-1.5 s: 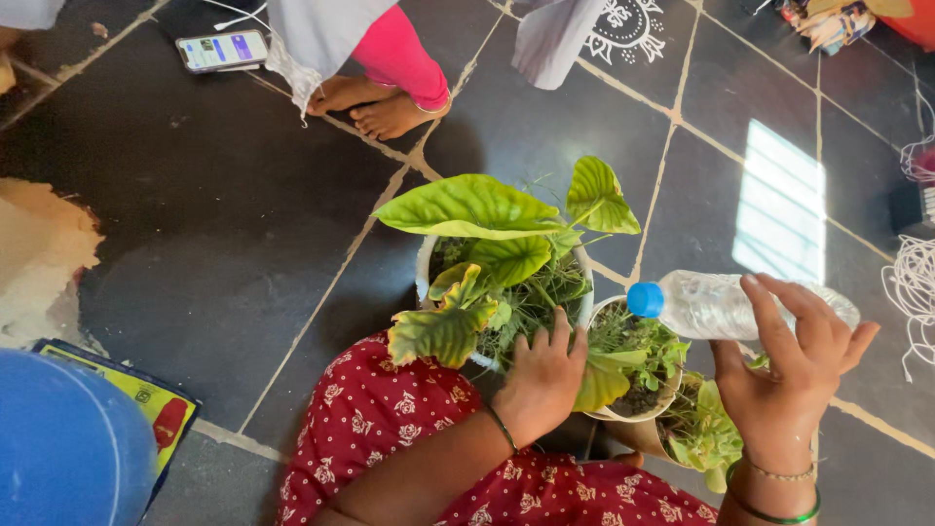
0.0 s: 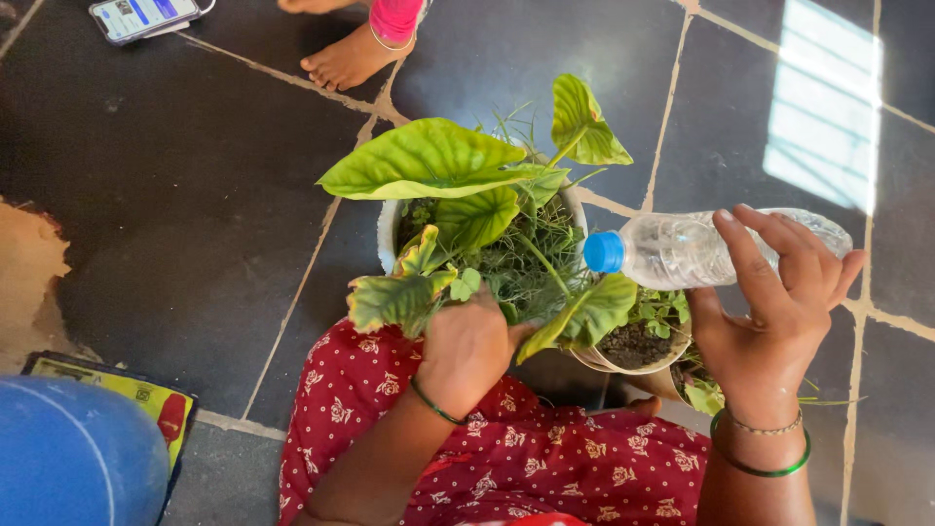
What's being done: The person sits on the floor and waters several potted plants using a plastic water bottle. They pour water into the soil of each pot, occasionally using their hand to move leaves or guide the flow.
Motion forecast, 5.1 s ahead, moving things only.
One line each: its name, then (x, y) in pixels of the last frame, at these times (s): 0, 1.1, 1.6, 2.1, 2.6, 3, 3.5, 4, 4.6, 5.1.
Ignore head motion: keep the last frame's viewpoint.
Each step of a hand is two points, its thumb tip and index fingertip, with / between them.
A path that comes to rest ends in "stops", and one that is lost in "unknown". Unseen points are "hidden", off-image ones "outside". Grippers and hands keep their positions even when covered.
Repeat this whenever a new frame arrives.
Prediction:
clear plastic water bottle with blue cap: (719, 248) (678, 270) (661, 297) (650, 285) (657, 278) (650, 276) (649, 280) (679, 321) (793, 394) (869, 403)
left hand: (533, 329)/(479, 300) (492, 382)/(471, 346) (451, 276)/(445, 270) (544, 349)/(532, 316) (559, 343)/(541, 286) (543, 356)/(532, 291) (532, 373)/(519, 319) (571, 380)/(583, 326) (555, 294)/(560, 257) (448, 194)/(443, 160)
right hand: (701, 283)/(712, 233) (662, 315)/(670, 264) (653, 335)/(654, 287) (639, 314)/(651, 273) (646, 306)/(663, 262) (638, 300)/(654, 259) (639, 305)/(665, 260) (654, 339)/(711, 287) (725, 407)/(850, 350) (784, 412)/(923, 368)

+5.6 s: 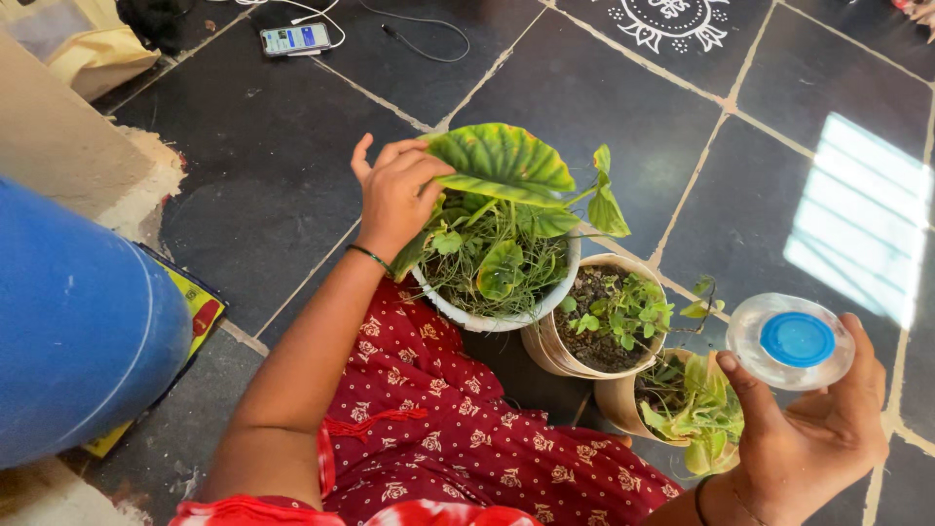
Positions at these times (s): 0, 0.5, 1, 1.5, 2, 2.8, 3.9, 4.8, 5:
clear plastic water bottle with blue cap: (789, 343) (788, 344) (744, 322) (684, 311) (663, 287) (650, 267) (664, 270) (636, 272) (625, 273)
left hand: (443, 181)/(448, 175) (392, 234)/(410, 225) (391, 235)/(407, 218) (517, 308)/(523, 280) (457, 295)/(449, 291) (491, 295)/(495, 288) (491, 300)/(488, 285) (455, 267)/(461, 262) (454, 264)/(458, 263)
right hand: (720, 354)/(835, 319) (719, 358)/(838, 320) (696, 341)/(790, 307) (660, 322)/(718, 289) (646, 309)/(681, 269) (639, 300)/(650, 250) (659, 305)/(649, 257) (634, 297)/(609, 259) (624, 293)/(597, 259)

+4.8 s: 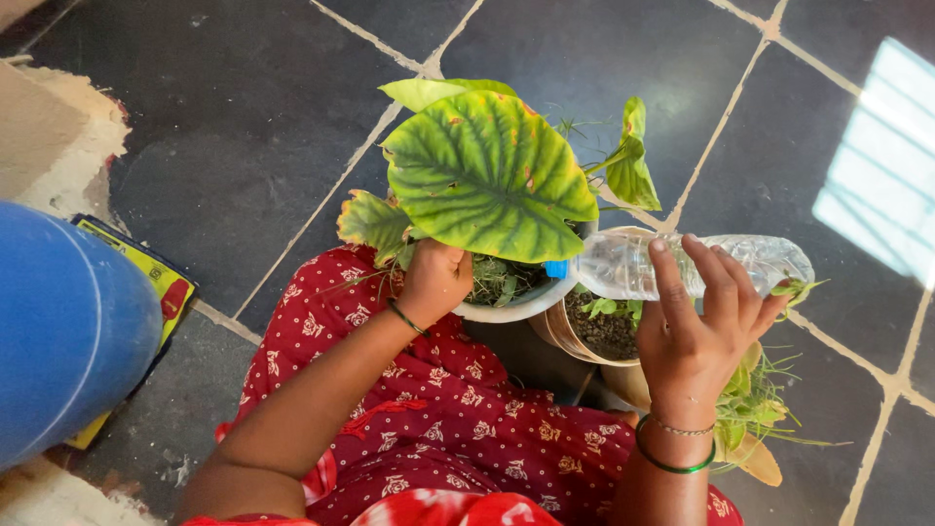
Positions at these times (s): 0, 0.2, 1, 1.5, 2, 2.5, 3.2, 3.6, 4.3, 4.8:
clear plastic water bottle with blue cap: (681, 267) (667, 268) (709, 304) outside (852, 333) (822, 320) (824, 325) (821, 322) (822, 326) (827, 328)
left hand: (466, 248)/(473, 243) (465, 245)/(469, 244) (514, 271)/(509, 232) (549, 321)/(546, 293) (643, 292)/(652, 243) (620, 261)/(632, 249) (619, 245)/(630, 244) stops
right hand: (674, 294)/(651, 253) (664, 289)/(637, 252) (677, 312)/(754, 280) (859, 415)/outside (795, 341)/(898, 328) (788, 336)/(823, 296) (804, 345)/(803, 299) stops

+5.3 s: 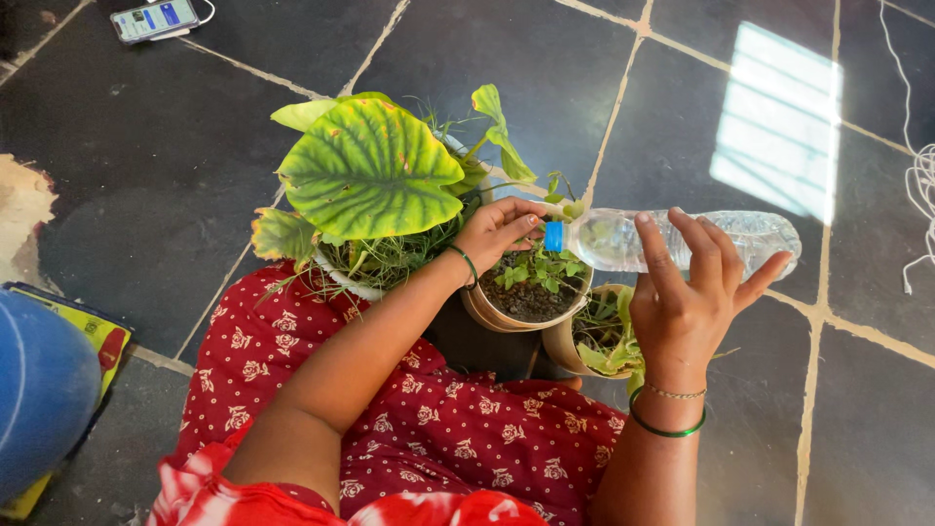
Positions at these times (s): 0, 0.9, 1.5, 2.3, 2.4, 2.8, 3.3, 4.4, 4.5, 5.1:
clear plastic water bottle with blue cap: (673, 243) (692, 248) (778, 274) (854, 323) (860, 327) (857, 327) (853, 337) (866, 340) (869, 341) (874, 343)
left hand: (531, 221)/(540, 216) (531, 221)/(540, 216) (535, 249)/(533, 238) (623, 365)/(622, 333) (635, 350)/(637, 314) (633, 376)/(673, 325) (630, 324)/(649, 310) stops
right hand: (673, 265)/(635, 228) (676, 265)/(670, 230) (733, 287)/(829, 256) (805, 337)/(868, 299) (807, 339)/(873, 303) (803, 343)/(869, 304) (798, 352)/(854, 310) (809, 354)/(857, 306) stops

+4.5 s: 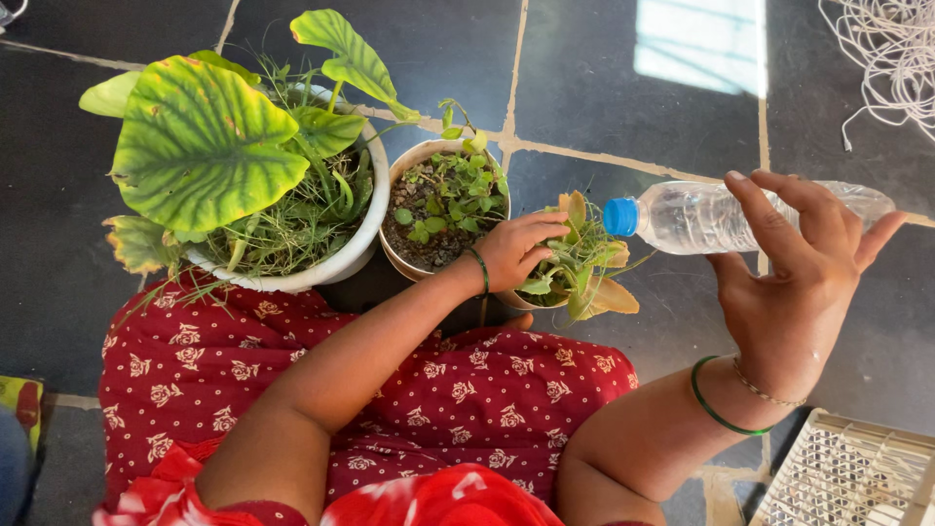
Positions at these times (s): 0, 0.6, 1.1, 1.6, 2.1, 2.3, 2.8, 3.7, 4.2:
clear plastic water bottle with blue cap: (748, 216) (754, 217) (750, 217) (743, 216) (760, 220) (764, 223) (759, 222) (795, 234) (807, 232)
right hand: (699, 244)/(731, 182) (704, 243)/(733, 180) (704, 249)/(724, 189) (703, 253)/(716, 201) (727, 267)/(732, 213) (732, 269)/(736, 217) (730, 269)/(723, 220) (756, 288)/(767, 227) (760, 283)/(774, 225)

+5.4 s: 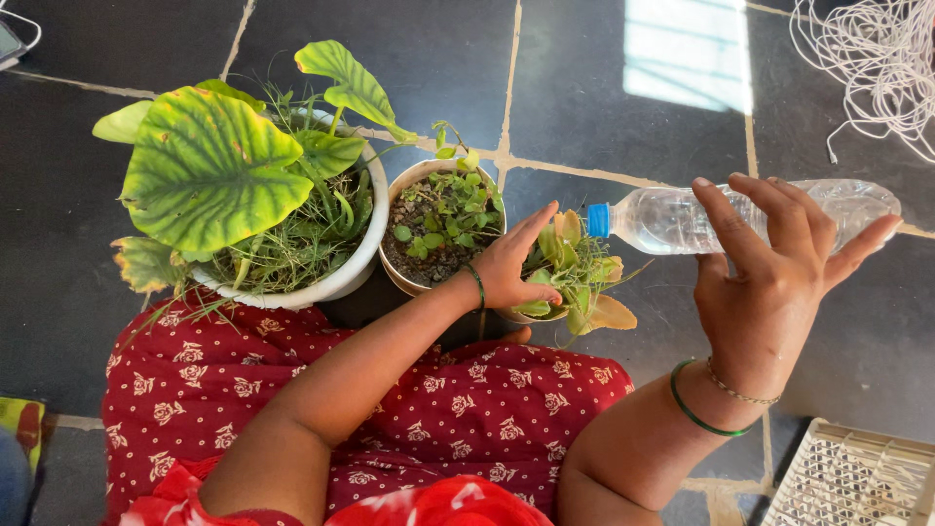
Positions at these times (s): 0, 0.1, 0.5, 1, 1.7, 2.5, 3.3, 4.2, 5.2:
clear plastic water bottle with blue cap: (744, 218) (747, 219) (767, 222) (783, 226) (748, 206) (628, 172) (579, 167) (552, 171) (614, 165)
left hand: (558, 301)/(552, 200) (558, 300)/(552, 201) (557, 300)/(554, 203) (558, 301)/(557, 204) (554, 301)/(557, 212) (425, 214)/(407, 156) (426, 199)/(420, 183) stops
right hand: (726, 260)/(699, 213) (727, 262)/(702, 214) (735, 267)/(729, 214) (755, 272)/(745, 219) (704, 236)/(744, 188) (601, 206)/(617, 153) (589, 194)/(538, 158) (556, 197)/(508, 163) (619, 204)/(569, 168)

